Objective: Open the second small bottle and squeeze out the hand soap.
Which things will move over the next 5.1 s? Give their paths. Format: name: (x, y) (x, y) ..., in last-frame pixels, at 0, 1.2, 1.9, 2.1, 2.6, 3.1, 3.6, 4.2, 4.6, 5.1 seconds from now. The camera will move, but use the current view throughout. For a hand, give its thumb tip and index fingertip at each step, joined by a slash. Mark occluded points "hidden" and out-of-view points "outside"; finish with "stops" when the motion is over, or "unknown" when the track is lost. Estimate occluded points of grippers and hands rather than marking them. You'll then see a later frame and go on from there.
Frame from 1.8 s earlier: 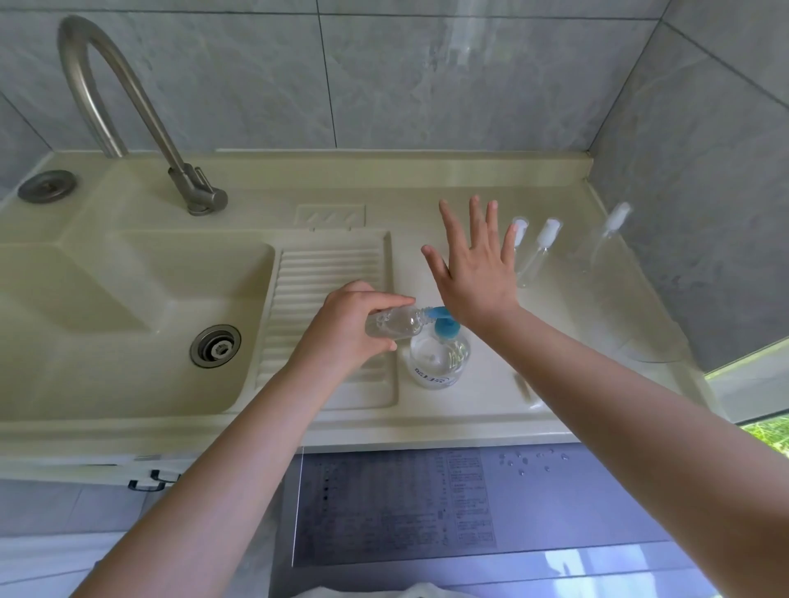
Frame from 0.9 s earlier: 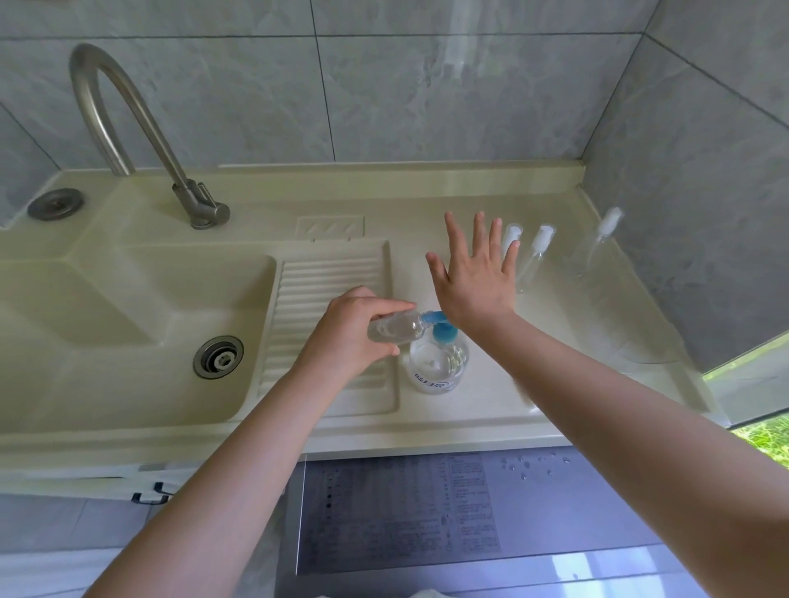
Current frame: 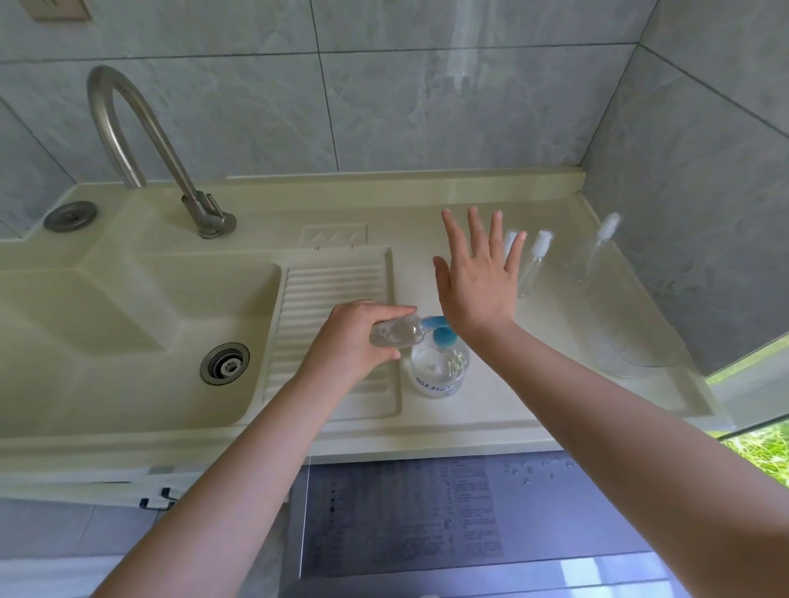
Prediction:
left hand: (400, 357)/(413, 304) (398, 357)/(412, 306) (400, 357)/(413, 303) (400, 358)/(410, 302) (400, 358)/(391, 317) (401, 358)/(398, 313) (402, 358)/(408, 320) stops
right hand: (442, 257)/(451, 212) (443, 268)/(444, 218) (443, 266)/(448, 221) (443, 267)/(448, 221) (439, 264)/(450, 211) (443, 263)/(449, 209) (443, 268)/(452, 211) (456, 280)/(448, 222) stops

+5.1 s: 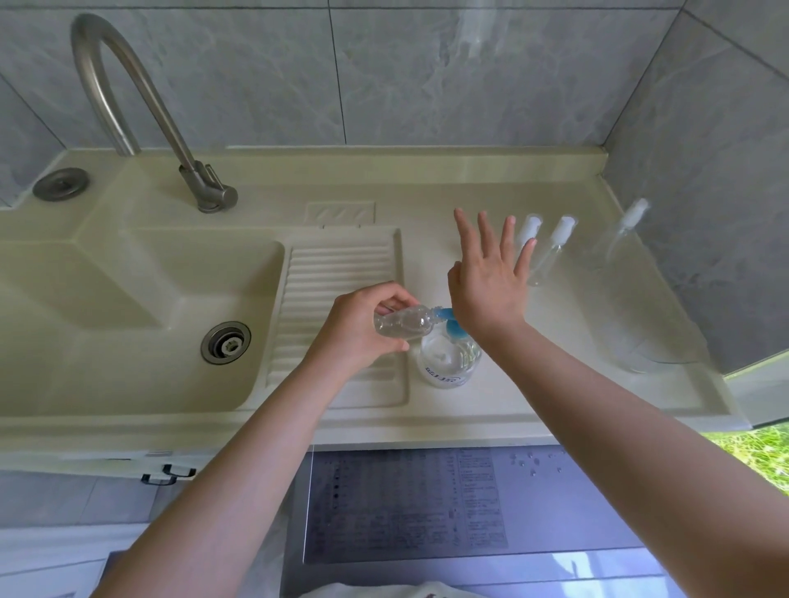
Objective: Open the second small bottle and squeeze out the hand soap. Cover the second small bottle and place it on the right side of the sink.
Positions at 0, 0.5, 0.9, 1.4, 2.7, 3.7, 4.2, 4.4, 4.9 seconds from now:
small clear bottle: (403, 323) (402, 321) (405, 320) (405, 320) (405, 320) (408, 355) (424, 365) (426, 366) (437, 382)
left hand: (408, 351)/(417, 308) (407, 350)/(417, 308) (409, 347)/(419, 305) (409, 347)/(420, 307) (411, 347)/(418, 306) (422, 374)/(411, 330) (441, 383)/(425, 336) (444, 379)/(425, 335) (457, 398)/(434, 349)
right hand: (468, 263)/(467, 206) (467, 265)/(465, 208) (470, 266)/(464, 206) (467, 265)/(462, 205) (456, 258)/(468, 199) (557, 285)/(571, 241) (579, 330)/(603, 297) (571, 339)/(586, 311) (542, 376)/(548, 355)

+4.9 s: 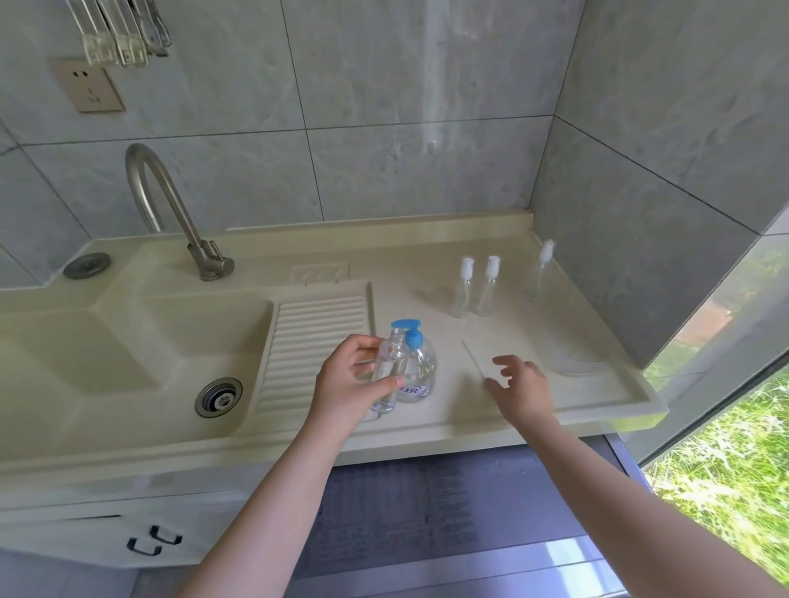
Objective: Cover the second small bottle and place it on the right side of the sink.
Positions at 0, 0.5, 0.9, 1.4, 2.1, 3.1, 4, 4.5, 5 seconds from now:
small clear bottle: (390, 371) (390, 381) (382, 368) (367, 350) (383, 352) (403, 345) (400, 327) (385, 332) (394, 330)
white spray cap with tube: (496, 386) (498, 383) (497, 307) (494, 262) (441, 275) (425, 288) (411, 271) (391, 270) (397, 269)
left hand: (406, 381)/(386, 346) (407, 392)/(386, 356) (401, 373)/(381, 340) (389, 360)/(364, 329) (405, 366)/(384, 329) (421, 360)/(403, 318) (419, 335)/(397, 300) (407, 329)/(382, 298) (415, 329)/(392, 298)
right hand: (489, 380)/(493, 364) (497, 392)/(502, 376) (493, 309)/(498, 302) (488, 259)/(485, 257) (434, 279)/(438, 251) (393, 292)/(429, 291) (482, 245)/(458, 233) (461, 260)/(447, 231) (423, 284)/(427, 225)

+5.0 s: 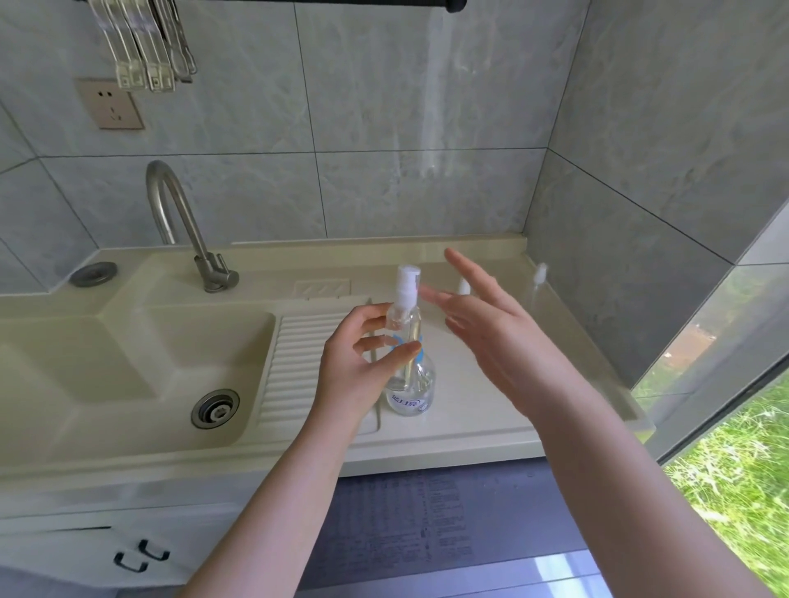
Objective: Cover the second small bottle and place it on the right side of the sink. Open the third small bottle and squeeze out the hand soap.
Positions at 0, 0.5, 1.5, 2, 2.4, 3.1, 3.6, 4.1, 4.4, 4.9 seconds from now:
small clear bottle: (401, 343) (442, 368) (554, 343) (577, 304) (555, 308) (543, 314) stops
white spray cap with tube: (408, 286) (455, 309) (568, 305) (593, 273) (563, 285) (546, 292) (544, 291) (550, 287) stops
left hand: (421, 342)/(399, 313) (457, 371)/(442, 331) (563, 347)/(548, 314) (541, 337)/(535, 323) (530, 339)/(530, 329) (522, 336)/(524, 329) (524, 332)/(526, 325) (519, 321)/(519, 313) (497, 329)/(498, 313) (476, 326)/(470, 310)
right hand: (432, 300)/(435, 247) (447, 314)/(443, 288) (549, 343)/(557, 327) (573, 298)/(584, 291) (546, 305)/(559, 299) (534, 310)/(545, 302) (533, 315)/(547, 300) (549, 305)/(572, 281) (525, 290)/(528, 263) (464, 289)/(458, 271)

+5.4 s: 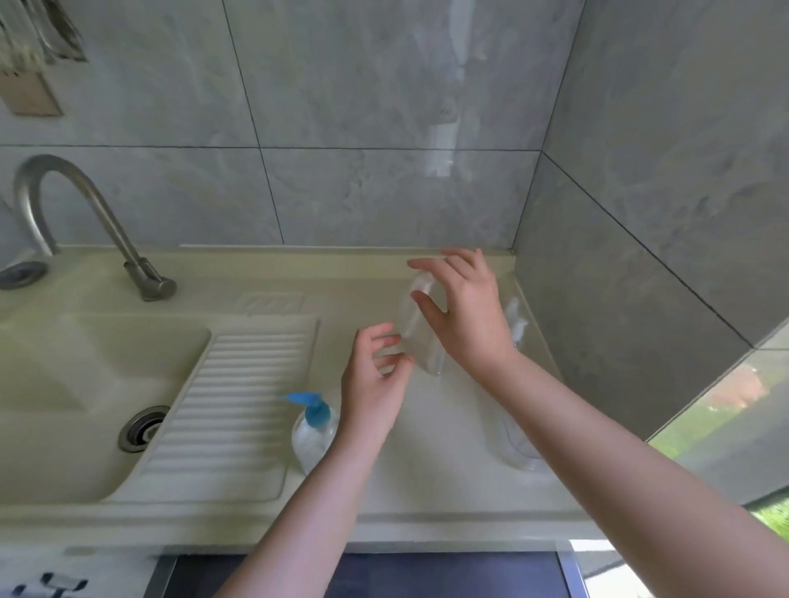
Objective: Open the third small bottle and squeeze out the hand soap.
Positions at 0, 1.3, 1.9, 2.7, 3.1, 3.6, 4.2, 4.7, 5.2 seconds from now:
small clear bottle: (411, 318) (218, 440) (189, 444) (218, 421) (219, 417) (226, 445) (238, 453) (234, 442) (256, 410)
white spray cap with tube: (423, 285) (207, 361) (169, 365) (203, 349) (194, 317) (425, 313) (422, 464) (407, 451) (382, 482)
left hand: (409, 355)/(397, 326) (225, 462)/(211, 423) (175, 467)/(169, 419) (206, 440)/(199, 395) (210, 436)/(203, 391) (222, 453)/(221, 419) (237, 465)/(235, 437) (231, 450)/(229, 421) (251, 437)/(247, 395)
right hand: (418, 295)/(417, 265) (141, 389)/(247, 273) (125, 397)/(216, 278) (169, 373)/(245, 260) (164, 336)/(216, 251) (411, 312)/(435, 295) (414, 471)/(417, 466) (394, 443)/(402, 443) (324, 356)/(329, 355)

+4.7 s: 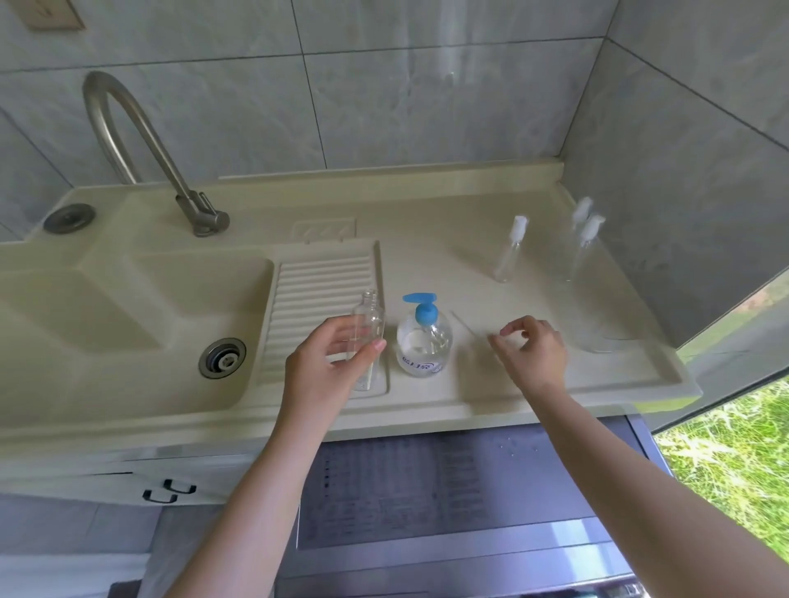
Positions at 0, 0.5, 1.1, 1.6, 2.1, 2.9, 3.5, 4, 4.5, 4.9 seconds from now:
small clear bottle: (366, 340) (364, 319) (373, 310) stops
white spray cap with tube: (503, 344) (482, 372) stops
left hand: (380, 342)/(369, 320) (374, 337)/(363, 302) (378, 328)/(373, 294) (381, 330)/(379, 290) (379, 330)/(386, 283) (377, 332)/(385, 292) stops
right hand: (490, 338)/(500, 337) (432, 261)/(432, 261) (421, 260)/(430, 260) (418, 262)/(433, 257) (419, 263)/(434, 252) (424, 264)/(430, 240) (423, 255)/(438, 226) stops

